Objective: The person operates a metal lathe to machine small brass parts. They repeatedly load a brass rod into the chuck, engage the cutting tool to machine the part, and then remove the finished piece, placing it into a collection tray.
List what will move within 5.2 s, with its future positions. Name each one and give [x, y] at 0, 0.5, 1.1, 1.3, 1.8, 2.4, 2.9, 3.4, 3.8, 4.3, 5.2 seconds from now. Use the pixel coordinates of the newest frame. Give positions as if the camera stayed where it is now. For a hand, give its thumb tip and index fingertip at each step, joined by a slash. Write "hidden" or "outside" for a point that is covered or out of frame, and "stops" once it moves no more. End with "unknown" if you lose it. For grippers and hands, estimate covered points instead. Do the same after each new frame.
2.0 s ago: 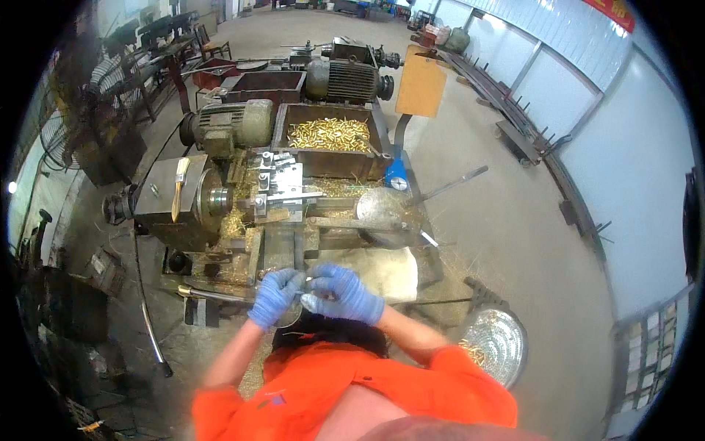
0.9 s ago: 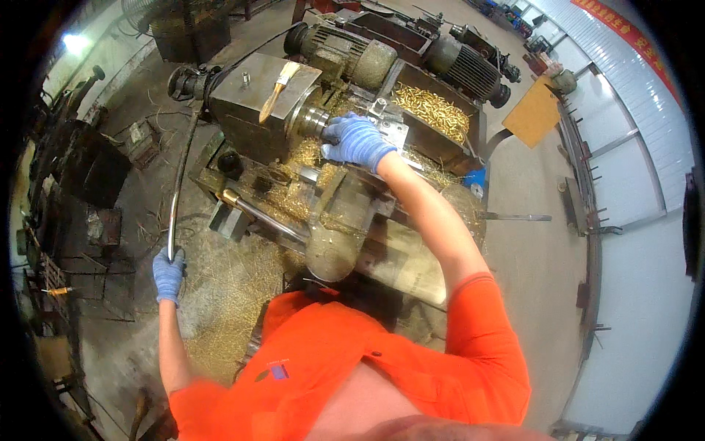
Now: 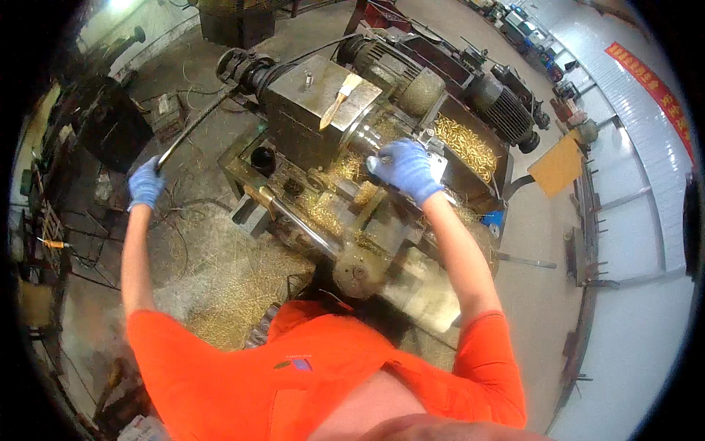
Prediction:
long bent collet lever with black tip: [189, 130] [172, 155] stops
brass-tipped feed lever on disc: [301, 224] [301, 224] [296, 230] [289, 225] [280, 218] [282, 216] [278, 216] [265, 258] [259, 262] [259, 262] [278, 262]
long flat feed lever on disc: [524, 260] [524, 260] [522, 275] [515, 290] [495, 324] [494, 331] [500, 319] [511, 302] [499, 315] stops
steel tool slide with cutters: [433, 165] [433, 165] [428, 164] [421, 162] [415, 157] [415, 159] [416, 157] [423, 172] [420, 177] [417, 178] [410, 173]
left hand: [161, 172]/[157, 158] [233, 211]/[234, 204] [271, 191]/[261, 189] [260, 170]/[253, 171] [252, 159]/[248, 161] [258, 156]/[254, 161] [252, 163]/[249, 168] [222, 229]/[223, 236] [215, 237]/[215, 243] [215, 236]/[215, 244] [256, 229]/[252, 226]
right hand: [372, 162]/[385, 158] [487, 259]/[493, 257] [512, 276]/[518, 271] [507, 290]/[515, 288] [497, 347]/[501, 352] [492, 351]/[495, 357] [493, 310]/[503, 307] [521, 312]/[526, 312] [512, 332]/[515, 335] [507, 336]/[511, 340] [509, 337]/[510, 341]

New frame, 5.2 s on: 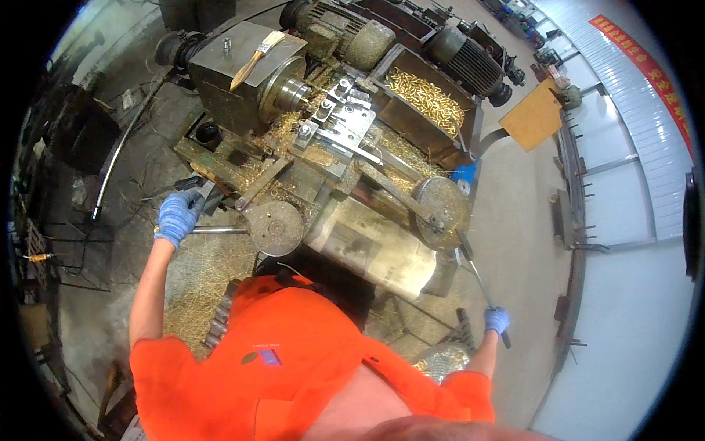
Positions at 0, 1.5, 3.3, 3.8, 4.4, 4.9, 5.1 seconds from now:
brass-tipped feed lever on disc: [211, 230] [210, 229] [203, 237] [210, 278] [214, 277] stops
long flat feed lever on disc: [484, 287] [477, 298] [502, 246] [500, 247] [494, 273] [483, 282] [485, 283]
steel tool slide with cutters: [342, 121] [341, 120] [345, 127] [326, 146] [328, 139] [340, 131] [343, 130]
left hand: [200, 202]/[197, 199] [199, 198]/[196, 195] [178, 218]/[177, 223] [183, 274]/[185, 288] [191, 280]/[193, 293] [274, 169]/[271, 169] [250, 177]/[244, 174]
right hand: [491, 307]/[494, 312] [481, 320]/[484, 326] [497, 242]/[510, 235] [497, 240]/[505, 239] [488, 267]/[497, 266] [477, 284]/[487, 283] [479, 284]/[489, 283]

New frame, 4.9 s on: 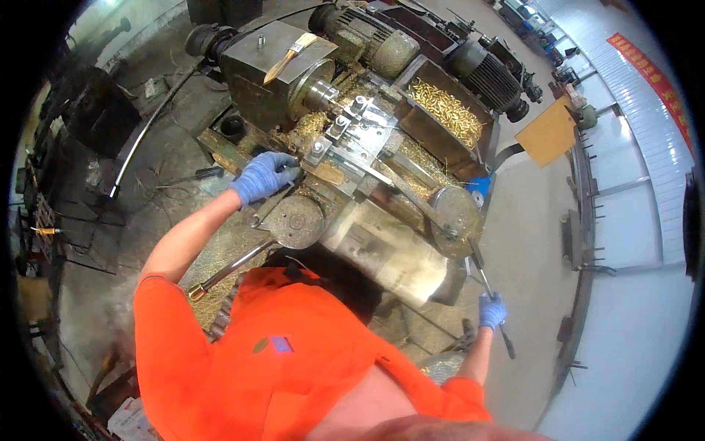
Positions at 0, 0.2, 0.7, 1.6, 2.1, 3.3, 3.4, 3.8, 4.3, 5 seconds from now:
brass-tipped feed lever on disc: [232, 268] [232, 268] [232, 268] [241, 257] [242, 257] [243, 258] [244, 258] [232, 268] [232, 262] [241, 177]
long flat feed lever on disc: [489, 292] [491, 294] [490, 296] [489, 300] [486, 300] [479, 309] [476, 309] [484, 301] [508, 238] [478, 309]
steel tool slide with cutters: [359, 136] [363, 134] [356, 138] [355, 135] [355, 134] [354, 136] [352, 136] [353, 135] [364, 146] [371, 111]
left hand: [296, 167]/[292, 167] [271, 173]/[265, 170] [222, 235]/[218, 231] [265, 255]/[254, 249] [265, 255]/[255, 249] [263, 258]/[254, 254] [263, 258]/[254, 253] [219, 259]/[219, 267] [190, 244]/[194, 255] [223, 126]/[223, 133]
right hand: [483, 294]/[493, 294] [485, 294]/[495, 294] [493, 321]/[500, 324] [495, 335]/[500, 339] [492, 338]/[496, 343] [481, 350]/[487, 354] [477, 351]/[484, 354] [476, 290]/[488, 285] [499, 236]/[506, 231] [469, 295]/[482, 292]

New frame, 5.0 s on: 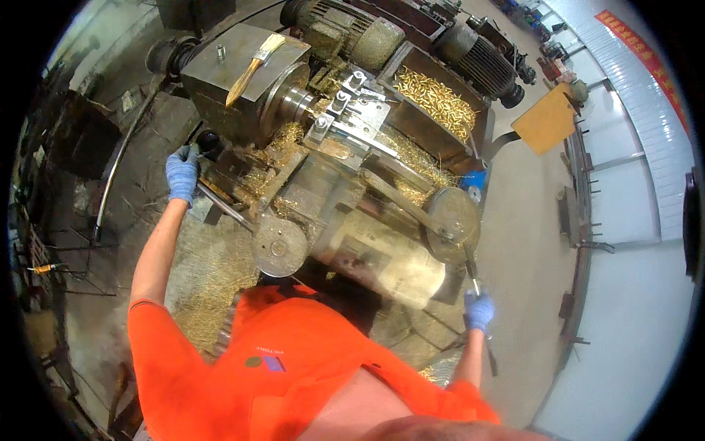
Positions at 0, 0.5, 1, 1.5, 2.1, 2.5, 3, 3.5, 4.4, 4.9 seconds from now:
long bent collet lever with black tip: [115, 163] [115, 163] [115, 163] [115, 163] [115, 163] [115, 163] [130, 148] [144, 156] [141, 179] [141, 179]
brass-tipped feed lever on disc: [220, 203] [230, 212] [240, 217] [236, 215] stops
long flat feed lever on disc: [479, 306] [506, 260] [513, 217] stops
steel tool slide with cutters: [355, 112] [365, 120] [376, 128] stops
small brass part: [310, 112] [310, 112] [310, 112] [310, 112] [310, 112] [310, 112] hidden hidden [325, 219] [340, 214]
left hand: [196, 145]/[198, 151] [204, 152]/[203, 157] [214, 157]/[211, 158] [210, 161]/[211, 160] [206, 197]/[198, 196] [195, 204]/[190, 197] [110, 204]/[103, 197] [141, 217]/[131, 222] [312, 210]/[333, 203] [327, 212]/[342, 213]
right hand: [470, 292]/[483, 288] [494, 252]/[504, 246] [402, 122]/[402, 111] [428, 167]/[430, 166] [481, 291]/[486, 291] [482, 248]/[485, 246] [320, 139]/[330, 121] [303, 129]/[326, 125] [317, 260]/[323, 235] [327, 249]/[335, 228]

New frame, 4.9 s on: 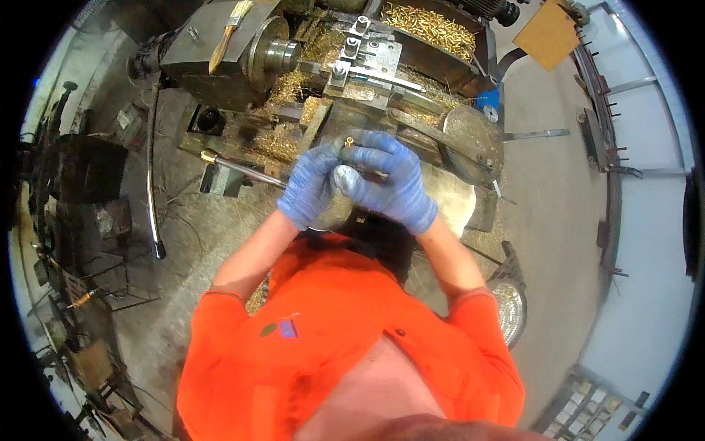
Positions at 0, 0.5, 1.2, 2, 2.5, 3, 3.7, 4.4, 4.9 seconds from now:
wooden-handled paintbrush: [228, 33] [228, 33] [228, 33] [228, 33] [228, 33] [228, 38] [298, 25] [325, 10] [329, 29]
small brass part: [349, 141] [353, 145] [365, 153] [369, 147] hidden hidden hidden hidden hidden
left hand: [337, 145]/[353, 144] [337, 145]/[354, 143] [350, 153]/[365, 157] [354, 152]/[363, 160] [225, 107]/[231, 105] [228, 59]/[215, 48] [302, 27]/[297, 25] [331, 16]/[322, 15] [325, 30]/[322, 30]
right hand: [342, 179]/[347, 156] [345, 178]/[350, 157] [365, 181]/[361, 163] [373, 171]/[367, 158] [437, 80]/[454, 56] [394, 184]/[400, 169] [392, 197]/[398, 187] [406, 199]/[412, 192] [415, 207]/[420, 201]

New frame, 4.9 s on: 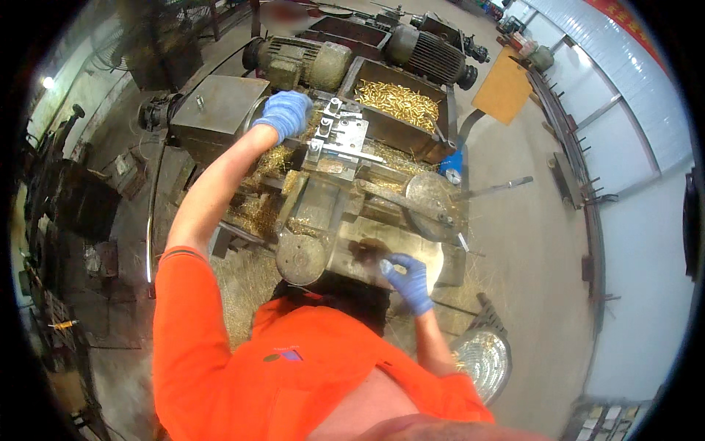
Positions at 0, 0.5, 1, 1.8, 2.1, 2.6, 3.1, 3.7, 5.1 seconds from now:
long bent collet lever with black tip: [152, 209] [152, 209] [152, 209] [152, 209] [152, 209] [152, 209] [155, 203] [159, 206] [129, 209]
wooden-handled paintbrush: [308, 108] [267, 64] [225, 105] stops
small brass part: hidden hidden hidden hidden hidden [463, 243] [298, 136] hidden [293, 137]
left hand: [305, 109]/[303, 109] [266, 66]/[263, 60] [204, 127]/[201, 110] [239, 195]/[232, 191] [238, 198]/[233, 195] [241, 204]/[236, 203] [153, 259]/[147, 256] [164, 263]/[155, 258] [196, 208]/[194, 204]
right hand: [384, 265]/[388, 260] [391, 271]/[395, 267] [427, 293]/[430, 293] [445, 356]/[452, 353] [441, 352]/[449, 355] [481, 262]/[470, 254] [286, 158]/[297, 145] [272, 153]/[279, 131] [476, 205]/[481, 185]

